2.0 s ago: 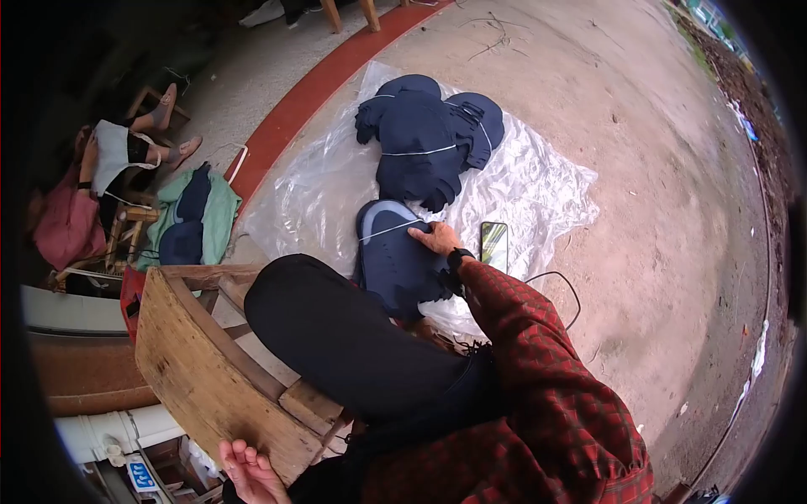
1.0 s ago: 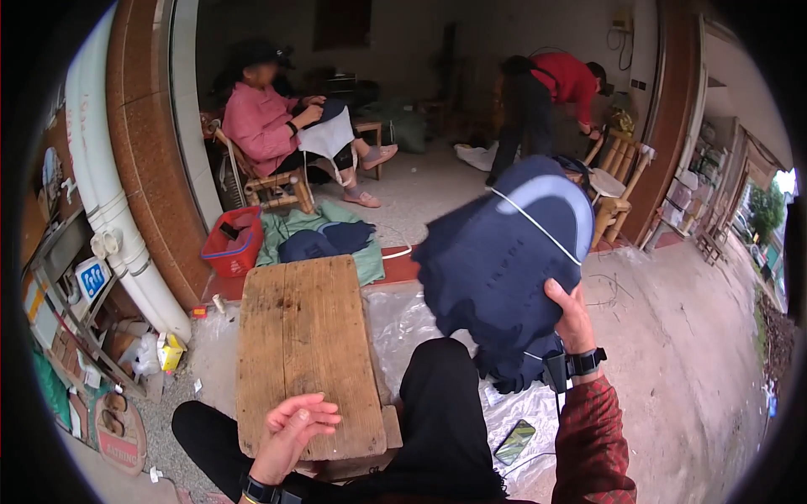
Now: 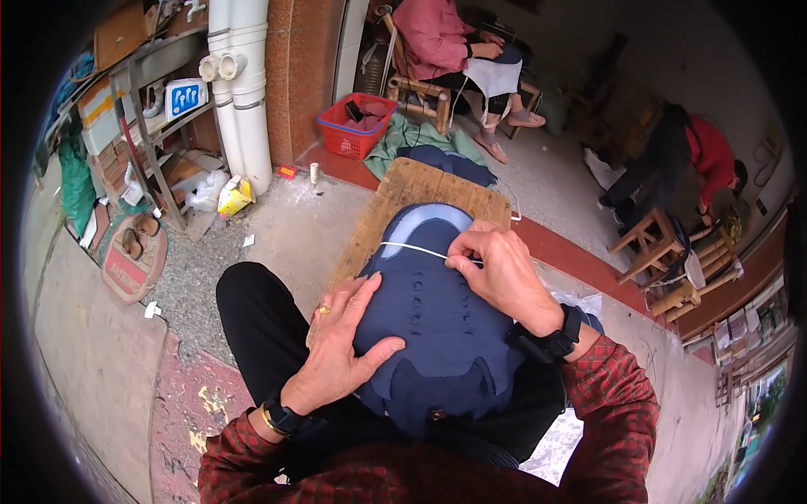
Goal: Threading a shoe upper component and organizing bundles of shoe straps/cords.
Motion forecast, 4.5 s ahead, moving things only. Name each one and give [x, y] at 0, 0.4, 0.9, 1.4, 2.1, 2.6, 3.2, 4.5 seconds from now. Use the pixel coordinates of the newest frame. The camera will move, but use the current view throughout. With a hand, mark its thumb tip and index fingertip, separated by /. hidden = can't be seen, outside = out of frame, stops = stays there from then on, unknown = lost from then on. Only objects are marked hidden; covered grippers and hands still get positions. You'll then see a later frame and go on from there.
left hand: [398, 343]/[376, 279] [398, 348]/[373, 279] [396, 343]/[375, 277] [401, 342]/[384, 277] [398, 341]/[382, 279] [391, 340]/[375, 275] [374, 255]/[380, 243] [377, 295]/[361, 289]
right hand: [455, 261]/[461, 255] [445, 263]/[455, 254] [421, 314]/[435, 302] [444, 264]/[458, 259] [442, 266]/[454, 259] [454, 265]/[461, 240] [465, 310]/[481, 292] [464, 305]/[480, 272]

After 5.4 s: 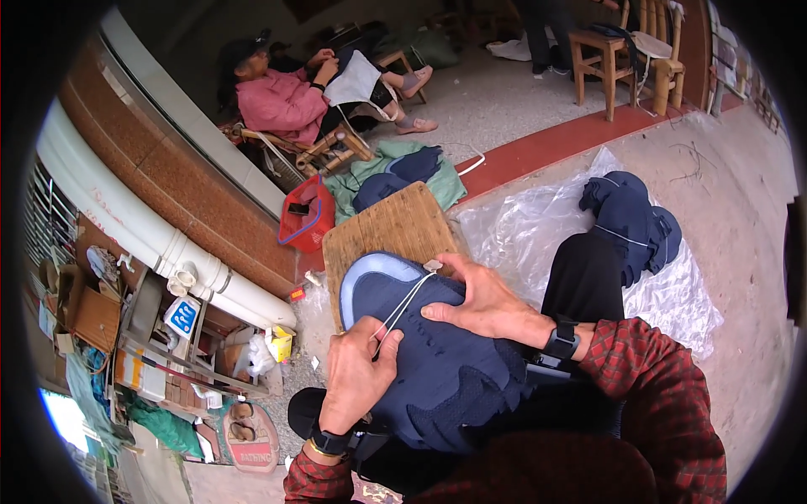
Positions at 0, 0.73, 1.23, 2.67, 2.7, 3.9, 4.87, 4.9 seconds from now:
tied stack of navy shoe uppers: [422, 346] [421, 336] [417, 347] [414, 342] [409, 347] [331, 307] [397, 293] [401, 294]
left hand: [396, 336]/[382, 335] [480, 390]/[447, 339] [433, 413]/[416, 368] [395, 405]/[349, 353] [375, 393]/[321, 349] [308, 389]/[258, 399] [430, 338]/[385, 282] [425, 337]/[383, 279]
right hand: [430, 313]/[444, 259] [472, 272]/[457, 262] [477, 339]/[479, 329] [423, 292]/[451, 272] [424, 302]/[455, 282] [396, 268]/[385, 241] [473, 285]/[479, 281] [474, 285]/[480, 280]

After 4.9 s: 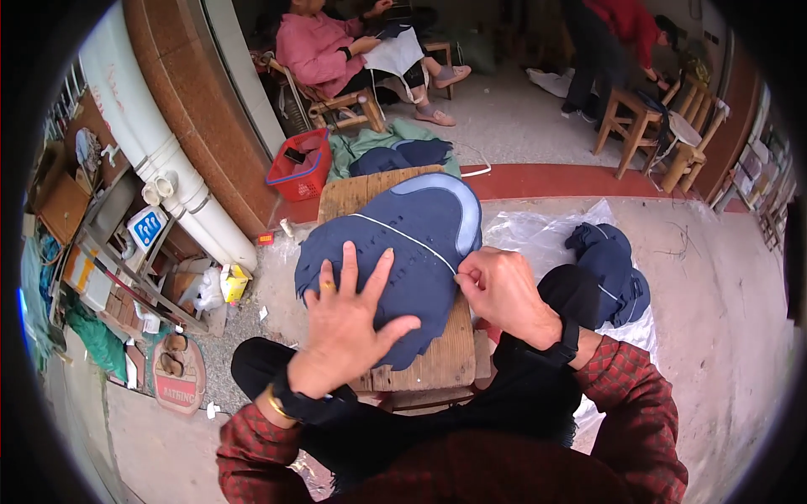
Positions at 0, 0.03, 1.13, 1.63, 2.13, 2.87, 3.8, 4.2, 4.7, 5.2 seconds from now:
tied stack of navy shoe uppers: [391, 262] [394, 264] [383, 276] [386, 278] [378, 284] [385, 277] [372, 237] [366, 233] [366, 231] [398, 248]
right hand: [466, 278]/[472, 276] [467, 278]/[473, 275] [459, 271]/[457, 258] [474, 299]/[469, 294] [455, 346]/[468, 336] [479, 283]/[484, 268] [637, 383]/[637, 386] [568, 392]/[568, 398] [548, 399]/[554, 411] [562, 375]/[564, 377]

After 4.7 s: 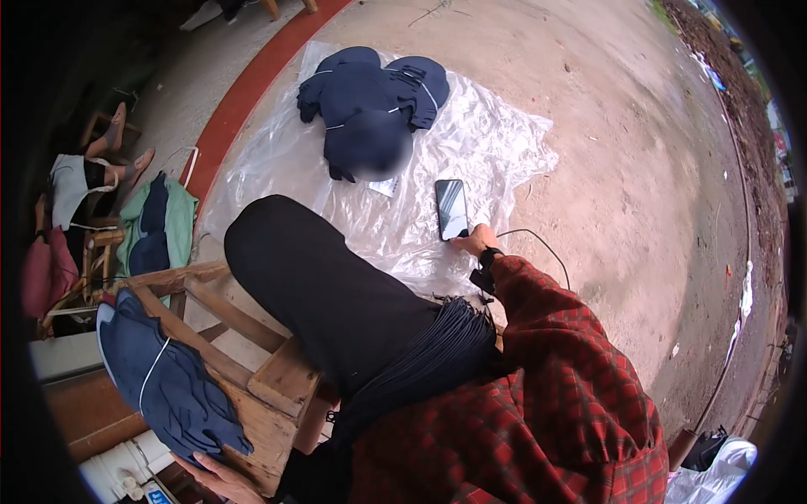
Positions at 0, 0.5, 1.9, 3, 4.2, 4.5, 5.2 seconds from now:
tied stack of navy shoe uppers: [164, 375] [171, 378] [163, 385] [171, 398] [174, 441] [199, 416] [196, 430]
thin purple threading tool: hidden hidden hidden [134, 352] hidden [110, 377] [133, 444]
left hand: [197, 453]/[175, 449] [209, 443]/[179, 452] [201, 417]/[161, 398] [210, 409]/[154, 411] [168, 481]/[167, 448] [177, 443]/[164, 439] [238, 446]/[186, 440]
right hand: [452, 242]/[472, 242] [441, 210]/[446, 207] [422, 152]/[421, 151] [155, 332]/[162, 341] [68, 403]/[84, 406] [122, 356]/[139, 359] [148, 415]/[161, 406]

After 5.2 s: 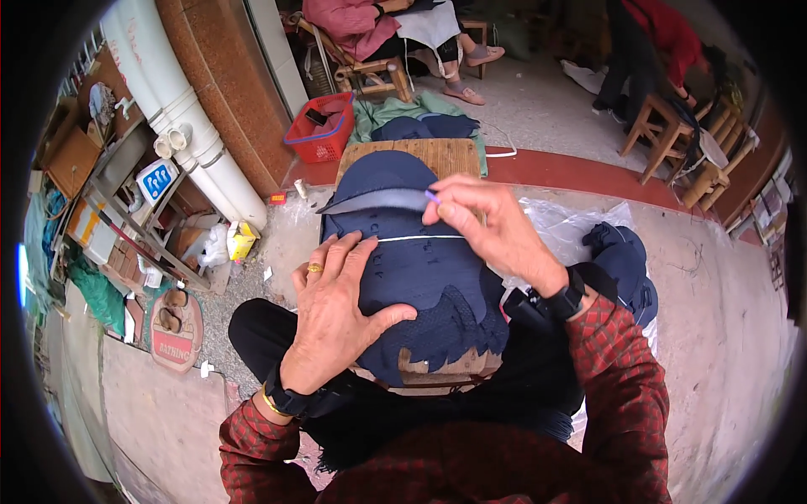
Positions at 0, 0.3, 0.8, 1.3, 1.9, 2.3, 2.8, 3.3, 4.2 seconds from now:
tied stack of navy shoe uppers: [416, 267] [406, 260] [407, 260] [407, 259] [402, 261] [405, 260] [393, 265] [408, 266] [402, 270]
thin purple threading tool: [431, 197] [441, 295] [449, 253] [431, 249] [425, 248] [391, 235] [403, 222] hidden hidden
left hand: [413, 316]/[371, 247] [402, 322]/[375, 268] [381, 280]/[355, 241] [386, 281]/[363, 246] [388, 284]/[363, 250] [388, 281]/[362, 245] [354, 294]/[313, 243] [380, 187]/[349, 124] [344, 420]/[350, 424]
right hand: [442, 213]/[439, 224] [448, 295]/[446, 294] [464, 259]/[453, 251] [456, 252]/[454, 245] [455, 255]/[458, 244] [434, 240]/[441, 238] [497, 256]/[506, 266] [511, 340]/[508, 334] [298, 455]/[286, 436]

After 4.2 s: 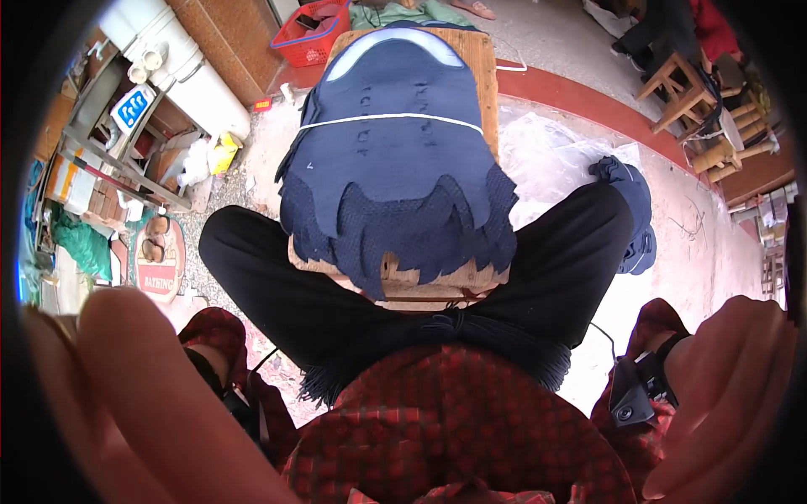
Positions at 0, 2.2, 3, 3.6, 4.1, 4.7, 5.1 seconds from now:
bundle of dark navy cords: [435, 330] hidden [578, 268] [483, 249] [491, 262] [499, 252] [497, 250]

